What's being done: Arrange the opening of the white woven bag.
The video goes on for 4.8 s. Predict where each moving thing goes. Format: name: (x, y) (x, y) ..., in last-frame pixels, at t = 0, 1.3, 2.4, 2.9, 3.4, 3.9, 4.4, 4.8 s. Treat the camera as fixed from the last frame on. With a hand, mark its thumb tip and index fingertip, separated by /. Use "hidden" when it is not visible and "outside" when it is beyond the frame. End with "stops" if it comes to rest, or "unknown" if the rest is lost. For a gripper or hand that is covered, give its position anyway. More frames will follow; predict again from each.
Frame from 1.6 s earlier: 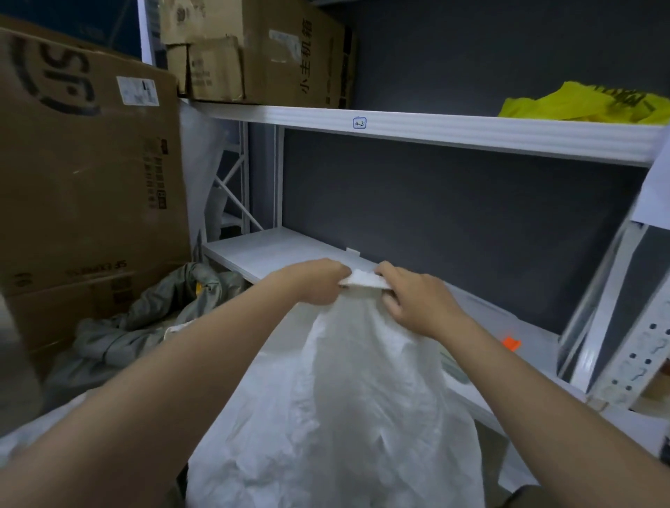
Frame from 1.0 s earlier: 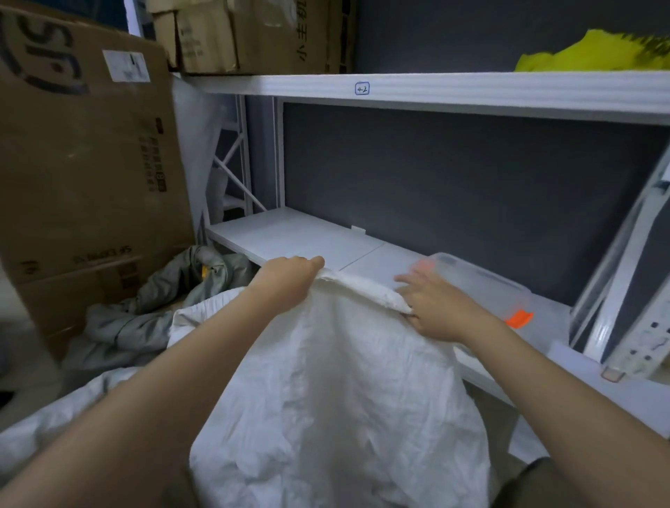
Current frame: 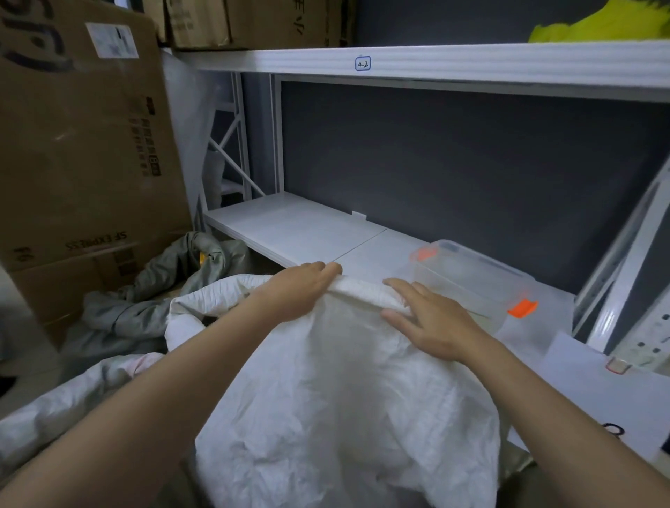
white woven bag: (349, 400) (351, 458) (350, 440) (348, 443) (350, 453) (349, 457) (342, 443) (328, 440)
left hand: (313, 284)/(336, 270) (342, 382)/(343, 378) (310, 345)/(313, 332) (327, 345)/(302, 319) (328, 359)/(302, 329) (312, 361)/(293, 334) (298, 343)/(279, 322) (296, 348)/(289, 333)
right hand: (388, 305)/(381, 283) (369, 387)/(350, 382) (352, 319)/(343, 316) (327, 330)/(332, 325) (336, 371)/(340, 362) (333, 366)/(330, 355) (318, 348)/(322, 342) (315, 322)/(314, 324)

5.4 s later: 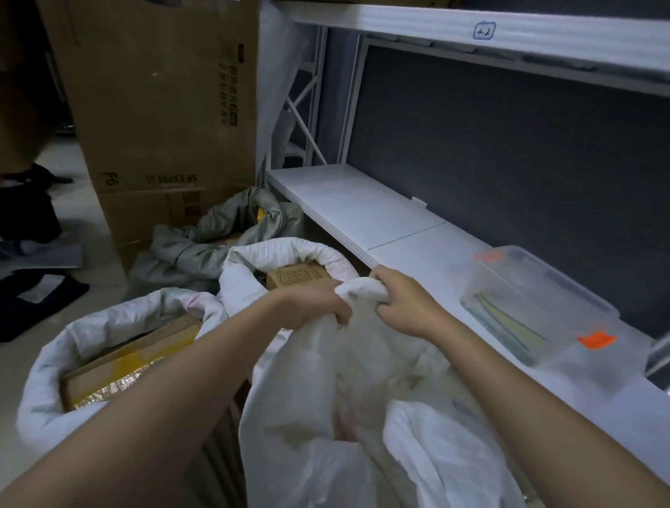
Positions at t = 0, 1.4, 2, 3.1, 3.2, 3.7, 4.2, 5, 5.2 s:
white woven bag: (366, 414) (333, 412) (338, 407) (342, 396) (343, 394) (341, 385) (352, 397) (348, 414) (348, 407)
left hand: (352, 323)/(358, 313) (324, 318)/(314, 312) (342, 323)/(346, 289) (350, 313)/(344, 278) (367, 322)/(368, 285) (356, 282)/(346, 265) (362, 276)/(354, 272) (403, 297)/(395, 291) (404, 292)/(395, 286)
right hand: (382, 306)/(374, 294) (359, 314)/(358, 307) (345, 349)/(347, 335) (372, 328)/(373, 316) (372, 328)/(364, 312) (404, 309)/(403, 290) (452, 329)/(439, 326) (465, 334)/(462, 316) (442, 357)/(469, 311)

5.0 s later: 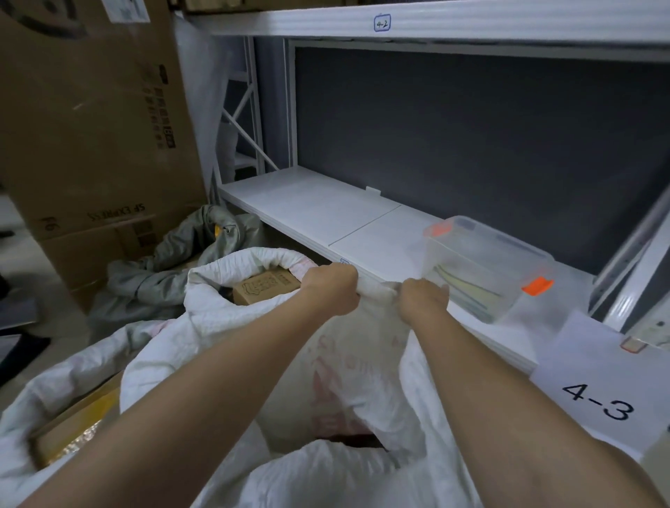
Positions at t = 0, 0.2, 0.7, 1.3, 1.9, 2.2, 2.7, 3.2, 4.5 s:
white woven bag: (319, 403) (319, 396) (316, 388) (302, 398) (303, 387) (298, 365) (299, 361) (293, 359) (287, 363)
left hand: (350, 283)/(343, 279) (350, 278)/(342, 275) (319, 263)/(291, 258) (302, 302)/(295, 274) (326, 277)/(316, 267) (282, 249)/(269, 240) (332, 286)/(322, 268) (326, 274)/(321, 269) (304, 267)/(304, 264)
right hand: (415, 305)/(412, 290) (399, 331)/(417, 283) (435, 302)/(420, 301) (327, 319)/(337, 315) (352, 311)/(356, 279) (407, 299)/(399, 277) (369, 282)/(372, 288) (333, 289)/(351, 282) (331, 292)/(341, 287)

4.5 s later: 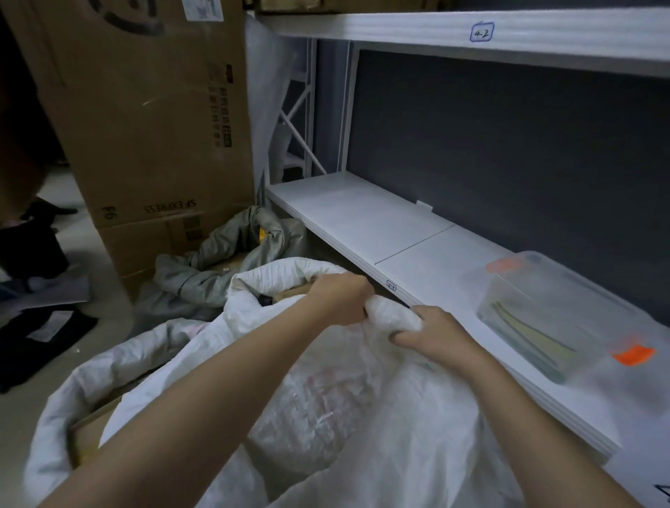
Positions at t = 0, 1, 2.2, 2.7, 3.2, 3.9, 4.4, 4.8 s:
white woven bag: (335, 414) (357, 397) (366, 354) (372, 377) (353, 402) (349, 398) (370, 387) (374, 357)
left hand: (363, 304)/(362, 298) (437, 329)/(393, 283) (389, 238)/(373, 242) (399, 314)/(393, 268) (381, 291)/(396, 256) (373, 295)/(365, 272) (401, 274)/(399, 229) (393, 241)/(383, 239)
right hand: (392, 338)/(403, 334) (406, 259)/(421, 267) (406, 219)/(400, 206) (428, 254)/(422, 244) (404, 292)/(404, 252) (447, 324)/(440, 322) (440, 277)/(443, 283) (425, 203)/(434, 196)

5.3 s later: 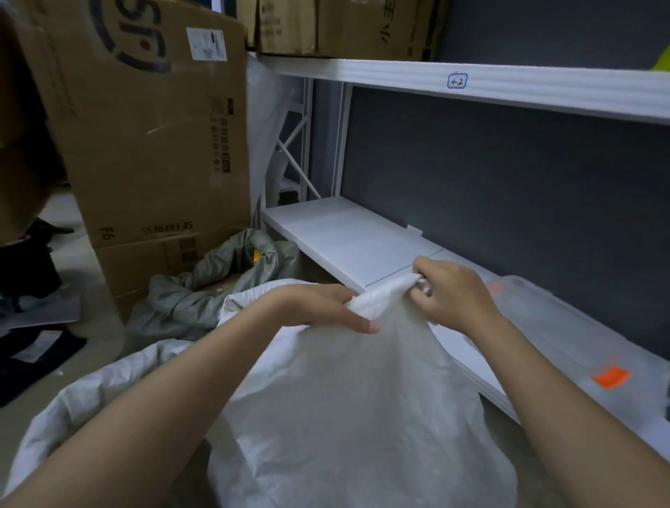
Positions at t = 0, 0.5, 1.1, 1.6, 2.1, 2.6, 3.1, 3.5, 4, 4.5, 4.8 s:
white woven bag: (356, 403) (352, 420) (348, 434) (345, 439) (350, 462) (354, 472) (371, 460) (392, 439) (377, 461) (379, 471) (381, 482)
left hand: (376, 328)/(370, 321) (349, 330)/(353, 318) (342, 343)/(344, 333) (317, 368)/(334, 361) (350, 381)/(337, 381) (402, 415)/(366, 389) (411, 368)/(376, 356) (415, 288)/(423, 281) (400, 325)/(394, 313) (396, 359)/(391, 348) (386, 386)/(386, 367)
right hand: (414, 280)/(425, 281) (398, 322)/(376, 305) (357, 373)/(355, 340) (356, 382)/(349, 354) (372, 382)/(375, 369) (425, 386)/(449, 370) (426, 356)/(415, 337) (448, 318)/(456, 323) (424, 366)/(413, 363) (429, 394)/(441, 376) (434, 417)/(424, 401)

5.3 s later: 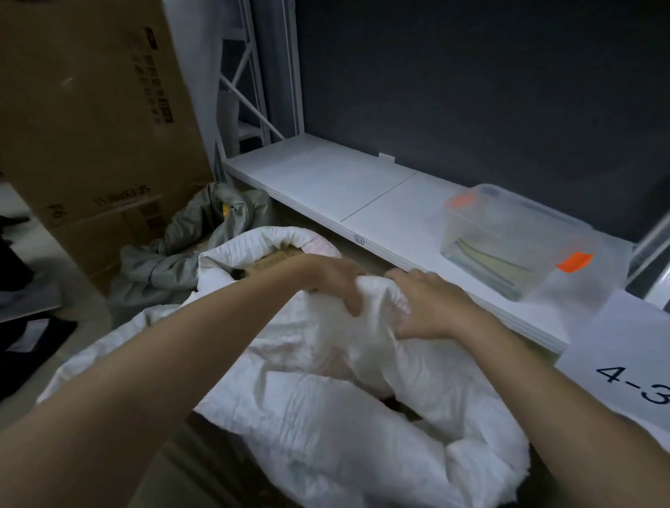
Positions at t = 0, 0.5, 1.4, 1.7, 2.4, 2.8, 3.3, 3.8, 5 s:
white woven bag: (361, 398) (362, 395) (374, 389) (376, 381) (391, 354) (396, 362) (417, 370) (418, 383) (400, 356)
left hand: (360, 309)/(366, 296) (370, 300)/(379, 288) (360, 290)/(358, 272) (349, 282)/(340, 262) (328, 274)/(284, 231) (297, 275)/(301, 258) (385, 269)/(372, 254) (399, 279)/(393, 279) (358, 276)/(342, 262)
right hand: (397, 325)/(395, 294) (360, 327)/(352, 265) (393, 283)/(402, 276) (379, 280)/(391, 273) (426, 227)/(424, 220) (461, 255)/(459, 260) (468, 275)/(480, 250) (430, 272)/(422, 243) (434, 236)/(434, 240)

